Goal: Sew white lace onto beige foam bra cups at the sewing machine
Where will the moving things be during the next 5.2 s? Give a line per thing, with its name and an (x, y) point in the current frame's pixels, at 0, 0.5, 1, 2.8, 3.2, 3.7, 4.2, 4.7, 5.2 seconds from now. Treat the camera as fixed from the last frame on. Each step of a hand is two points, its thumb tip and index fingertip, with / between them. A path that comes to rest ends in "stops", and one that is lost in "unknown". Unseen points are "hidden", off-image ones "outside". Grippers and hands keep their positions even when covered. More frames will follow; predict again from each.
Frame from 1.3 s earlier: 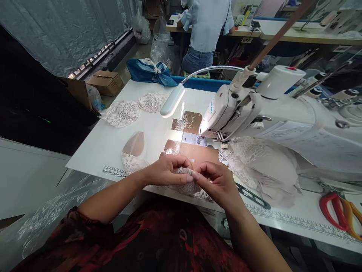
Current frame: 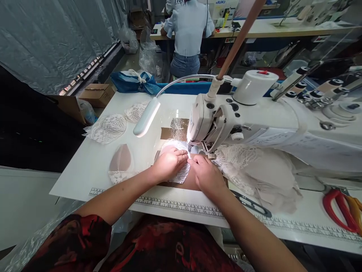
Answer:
beige foam bra cup with white lace: (175, 160) (175, 152) (175, 149) (115, 155) stops
beige foam bra cup with white lace: (120, 163) (120, 163) (120, 163) hidden (171, 189) (177, 197) (176, 185) (180, 187) (173, 203)
left hand: (187, 160)/(189, 157) (187, 155)/(190, 151) (185, 152)/(189, 147) (141, 189)/(142, 167) (149, 193)/(158, 188) (158, 208)/(166, 196) (146, 177)/(162, 177) (150, 207)/(149, 208) (168, 216)/(166, 207)

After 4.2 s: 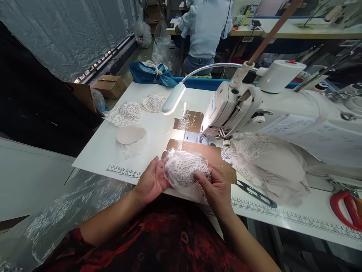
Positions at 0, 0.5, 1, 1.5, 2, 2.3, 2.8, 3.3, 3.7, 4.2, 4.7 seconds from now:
beige foam bra cup with white lace: (186, 172) (191, 172) (183, 185) (182, 186) (182, 187) (169, 159) (183, 143) (183, 144) (184, 140) (185, 138) (189, 163)
left hand: (162, 157)/(175, 160) (165, 183)/(164, 183) (183, 189)/(180, 184) (186, 175)/(182, 178) (193, 173)/(187, 177) (170, 140)/(165, 147) (199, 153)/(195, 157) (200, 148)/(202, 147) (198, 146)/(202, 142) (195, 142)/(199, 137) (189, 161)/(199, 161)
right hand: (195, 173)/(195, 177) (199, 170)/(199, 167) (186, 176)/(187, 181) (187, 172)/(189, 172) (193, 173)/(195, 176) (205, 163)/(202, 160) (208, 154)/(198, 152) (208, 155)/(199, 148) (208, 155)/(199, 145) (208, 154)/(198, 147) (209, 154)/(200, 150)

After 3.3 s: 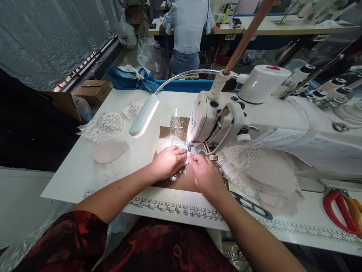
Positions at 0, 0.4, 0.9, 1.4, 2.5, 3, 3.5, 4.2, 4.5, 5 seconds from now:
beige foam bra cup with white lace: (172, 153) (173, 148) (173, 146) (178, 177) (177, 167) (176, 164) stops
left hand: (188, 161)/(190, 158) (186, 157)/(190, 152) (182, 153)/(187, 146) (176, 178)/(187, 177) (178, 162)/(187, 153) (184, 167)/(179, 167) (178, 166)/(178, 168) (179, 173)/(188, 171) (182, 173)/(187, 172) (179, 171)/(187, 166)
right hand: (197, 166)/(187, 158) (198, 166)/(187, 155) (198, 165)/(187, 157) (198, 166)/(188, 162) (198, 163)/(191, 157) (201, 165)/(192, 161) (197, 171)/(187, 167) (202, 178)/(189, 173) stops

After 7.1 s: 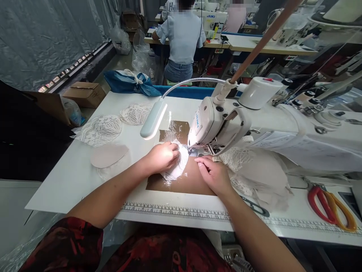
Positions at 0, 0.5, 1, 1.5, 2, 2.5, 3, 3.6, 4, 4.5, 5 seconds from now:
beige foam bra cup with white lace: (174, 160) (177, 168) (177, 169) (177, 167) (176, 166) (177, 158) (175, 151) (172, 149) (174, 149) stops
left hand: (180, 158)/(178, 156) (185, 164)/(186, 162) (184, 168)/(188, 161) (184, 165)/(189, 159) (182, 165)/(188, 159) (180, 163)/(188, 158) (182, 160)/(188, 154) (180, 179)/(179, 176) (185, 165)/(189, 168) (184, 166)/(189, 160) (185, 165)/(188, 158)
right hand: (201, 162)/(194, 161) (199, 166)/(191, 162) (198, 167)/(188, 161) (198, 167)/(189, 162) (197, 167)/(188, 161) (196, 165)/(188, 158) (195, 164)/(187, 158) (197, 163)/(189, 157) (194, 167)/(187, 165) (197, 165)/(188, 158) (197, 165)/(187, 156)

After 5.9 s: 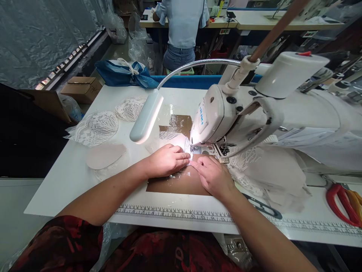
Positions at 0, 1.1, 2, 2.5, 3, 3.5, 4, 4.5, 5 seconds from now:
beige foam bra cup with white lace: (106, 159) (106, 159) (106, 159) (110, 163) (169, 190) (182, 175) (184, 176) (180, 176) (173, 167)
beige foam bra cup with white lace: (175, 150) (174, 147) (168, 135) (162, 129) stops
left hand: (186, 166)/(189, 163) (185, 168)/(190, 163) (177, 147)/(182, 141) (120, 141)/(112, 140) (155, 188)/(157, 171) (185, 159)/(184, 151) (183, 154)/(184, 154) (186, 169)/(190, 155) (182, 163)/(188, 158)
right hand: (201, 167)/(190, 163) (202, 165)/(191, 158) (198, 163)/(191, 157) (197, 164)/(192, 158) (199, 164)/(191, 159) (194, 174)/(192, 175) (196, 168)/(192, 163) (195, 165)/(191, 158) (198, 162)/(193, 155)

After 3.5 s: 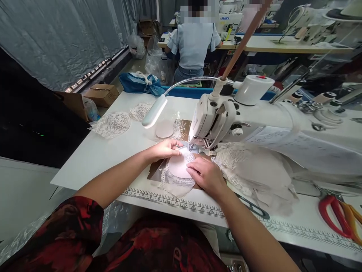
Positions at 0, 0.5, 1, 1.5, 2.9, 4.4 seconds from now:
beige foam bra cup with white lace: (180, 169) (181, 171) (178, 171) (173, 163) (173, 161) (175, 154)
left hand: (183, 154)/(183, 148) (182, 150)/(183, 151) (183, 164)/(188, 153) (180, 158)/(186, 155) (183, 164)/(187, 157) (182, 157)/(190, 153)
right hand: (189, 168)/(188, 170) (192, 164)/(189, 161) (192, 162)/(189, 156) (195, 160)/(191, 154) stops

